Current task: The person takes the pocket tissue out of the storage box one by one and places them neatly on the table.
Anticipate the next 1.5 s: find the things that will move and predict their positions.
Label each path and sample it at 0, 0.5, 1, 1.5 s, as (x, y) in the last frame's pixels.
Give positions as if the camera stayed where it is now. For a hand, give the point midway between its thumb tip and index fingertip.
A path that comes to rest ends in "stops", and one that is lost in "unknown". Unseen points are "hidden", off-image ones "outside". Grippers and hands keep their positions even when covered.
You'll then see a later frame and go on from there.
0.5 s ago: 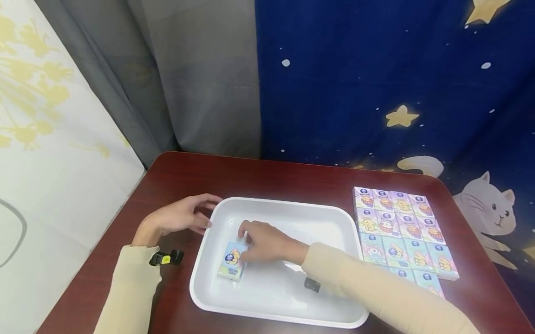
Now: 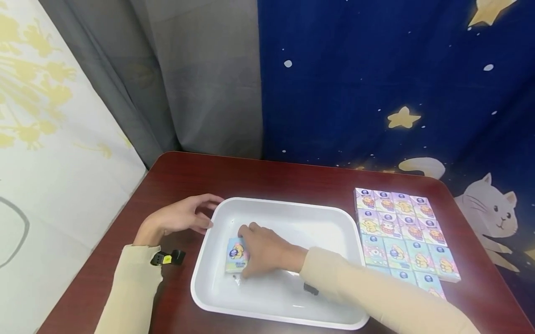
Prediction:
light blue pocket tissue pack: (237, 255) (266, 237) (301, 233) hidden
right hand: (236, 257) (262, 238) (298, 228) unknown

